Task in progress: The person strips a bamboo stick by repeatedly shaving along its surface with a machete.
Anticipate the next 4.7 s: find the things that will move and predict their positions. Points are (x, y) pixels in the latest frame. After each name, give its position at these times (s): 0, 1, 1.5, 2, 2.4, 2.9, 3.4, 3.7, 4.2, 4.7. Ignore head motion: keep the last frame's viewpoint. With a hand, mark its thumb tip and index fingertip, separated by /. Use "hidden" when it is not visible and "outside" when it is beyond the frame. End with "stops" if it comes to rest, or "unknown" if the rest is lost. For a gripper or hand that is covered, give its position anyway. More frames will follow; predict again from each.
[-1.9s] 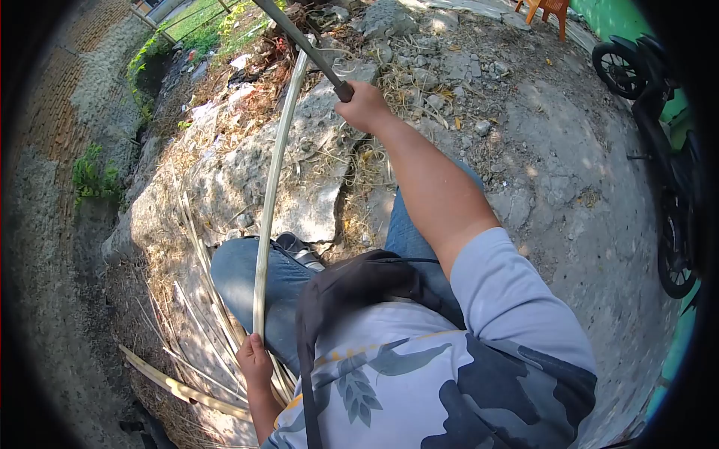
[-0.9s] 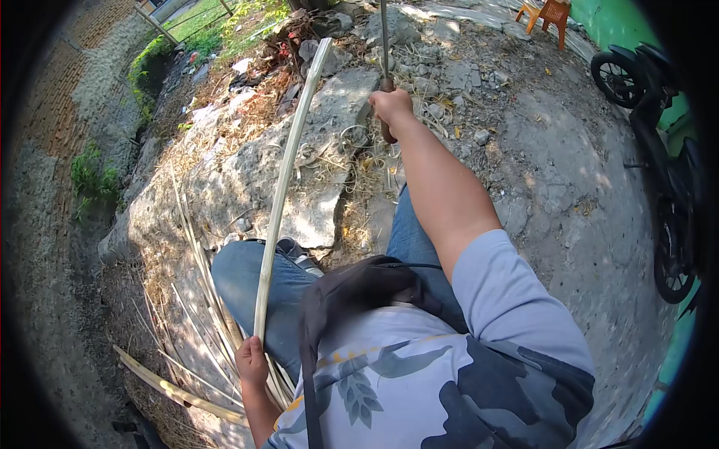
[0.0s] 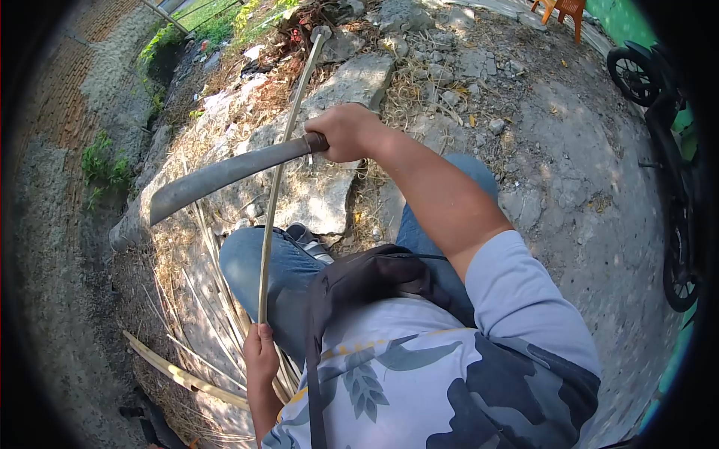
machete with a dark handle: (249, 164) (280, 99) (263, 224) (252, 215) (242, 169) (235, 237) (252, 158) (278, 152) (270, 205) (265, 167)
long pale bamboo strip: (275, 185) (267, 187) (274, 196) (262, 194) (258, 198) (249, 202) (264, 189) (283, 179) (277, 177) (272, 182)
left hand: (264, 323)/(271, 335) (265, 321)/(269, 332) (260, 320)/(268, 334) (259, 324)/(270, 338) (259, 331)/(269, 341) (261, 342)/(273, 353) (258, 325)/(269, 337) stops
right hand: (326, 148)/(319, 140) (340, 126)/(335, 120) (322, 190)/(311, 188) (317, 188)/(309, 184) (318, 164)/(311, 158) (295, 197)/(286, 190) (329, 144)/(327, 132) (346, 130)/(353, 116) (340, 171)/(334, 159) (345, 149)/(341, 142)

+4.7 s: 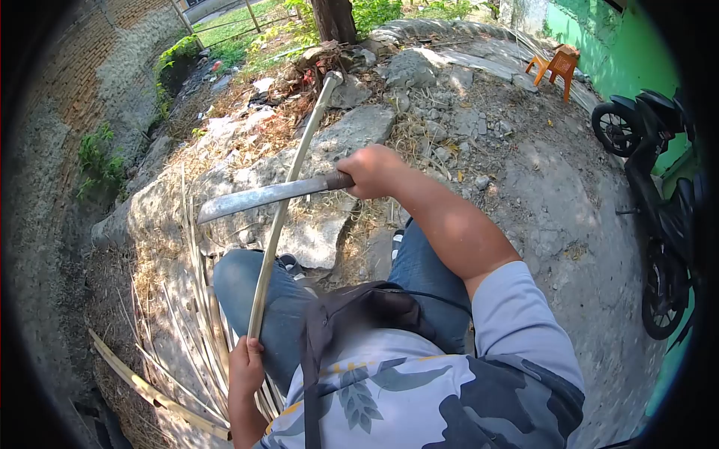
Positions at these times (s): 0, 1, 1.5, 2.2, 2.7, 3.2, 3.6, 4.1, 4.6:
machete with a dark handle: (281, 192) (273, 244) (295, 167) (281, 236) (297, 165) (299, 149) (288, 173) (313, 146) (300, 176)
right hand: (354, 187)/(351, 180) (337, 209)/(333, 204) (364, 173)/(360, 166) (342, 206)/(339, 201) (364, 186)/(359, 180) (369, 161)/(364, 154) (364, 186)/(360, 180) (376, 158)/(371, 152) (369, 181)/(363, 177)

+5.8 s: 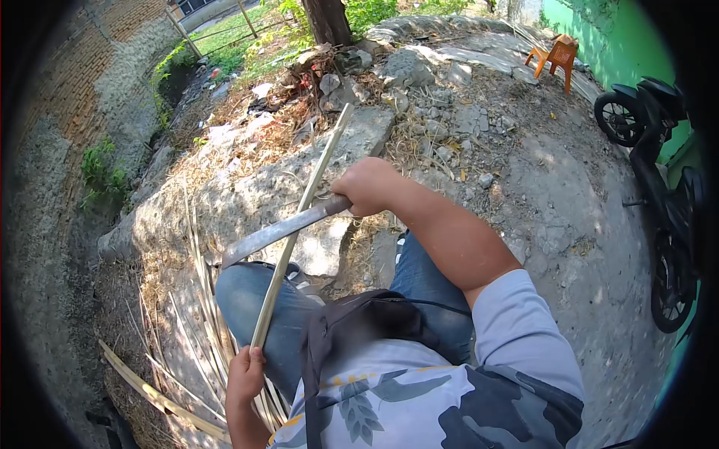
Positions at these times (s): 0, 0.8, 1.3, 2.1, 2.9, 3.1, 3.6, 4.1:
machete with a dark handle: (289, 226) (283, 227) (314, 144) (318, 143) (303, 200) (330, 136) (328, 134) (301, 186)
right hand: (356, 205)/(352, 198) (356, 208)/(349, 202) (384, 165)/(380, 158) (389, 162)/(384, 155) (376, 178)/(370, 173) (395, 157)/(393, 149) (387, 161)/(385, 154) (357, 200)/(363, 187)

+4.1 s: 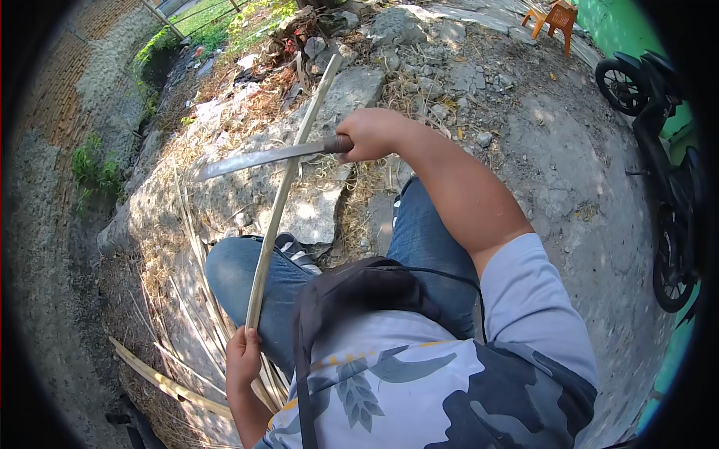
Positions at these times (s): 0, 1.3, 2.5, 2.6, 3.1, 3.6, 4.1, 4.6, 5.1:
machete with a dark handle: (283, 153) (283, 186) (330, 73) (334, 89) (311, 108) (343, 68) (321, 104) (360, 76) (329, 106)
long pale bamboo strip: (283, 191) (287, 191) (289, 189) (292, 196) (288, 190) (300, 189) (300, 191) (309, 191) (302, 192)
right hand: (345, 162)/(350, 148) (354, 158)/(347, 153) (388, 115)/(384, 109) (393, 116)/(392, 109) (383, 121)/(377, 115) (398, 108)/(398, 102) (378, 136)/(384, 128) (411, 113)/(412, 105) (393, 131)/(389, 119)

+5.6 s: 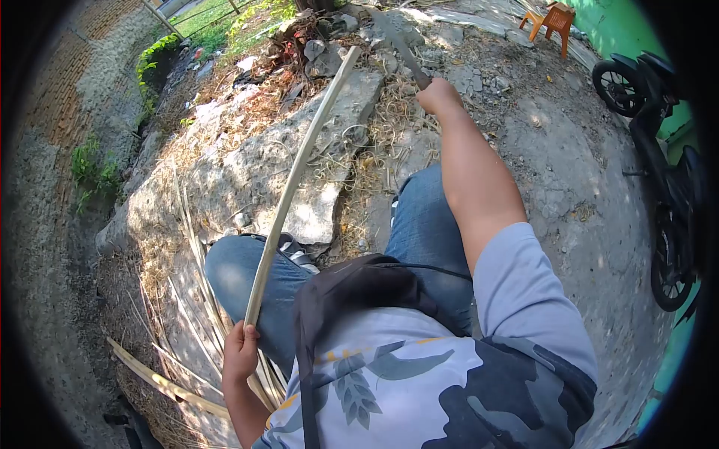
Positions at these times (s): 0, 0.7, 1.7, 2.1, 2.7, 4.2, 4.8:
machete with a dark handle: (402, 48) (273, 89) (281, 52) (245, 189) (246, 202) (251, 171) (250, 192)
long pale bamboo strip: (292, 182) (246, 151) (244, 148) (257, 155) (258, 153) (263, 151) (253, 148)
left hand: (250, 324)/(256, 337) (247, 280)/(259, 289) (237, 271)/(249, 278) stops
right hand: (418, 98)/(428, 96) (350, 115)/(348, 102) (336, 110)/(340, 101) (320, 168)/(314, 160) (316, 172)/(309, 164) (324, 153)/(320, 145) (321, 167)/(317, 158)

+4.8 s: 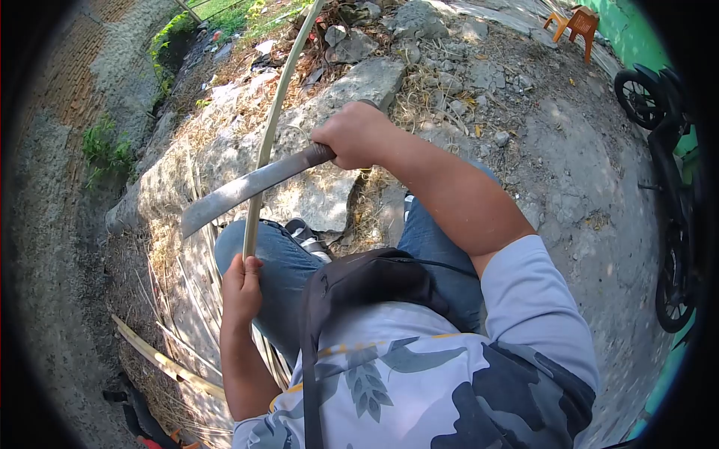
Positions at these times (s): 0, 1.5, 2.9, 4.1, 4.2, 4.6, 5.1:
machete with a dark handle: (265, 177) (273, 154) (262, 186) (283, 117) (275, 169) (317, 61) (265, 188)
long pale bamboo strip: (270, 131) (288, 131) (277, 130) (258, 183) (262, 187) (270, 182) (264, 185)
left hand: (251, 256)/(260, 266) (254, 261)/(260, 269) (250, 261)/(260, 270) (254, 334)/(259, 342) stops
right hand: (339, 155)/(336, 145) (353, 138)/(349, 130) (342, 158)/(335, 152) (363, 129)/(362, 119) (352, 152)/(349, 143) (376, 108)/(373, 101) (341, 169)/(334, 164)

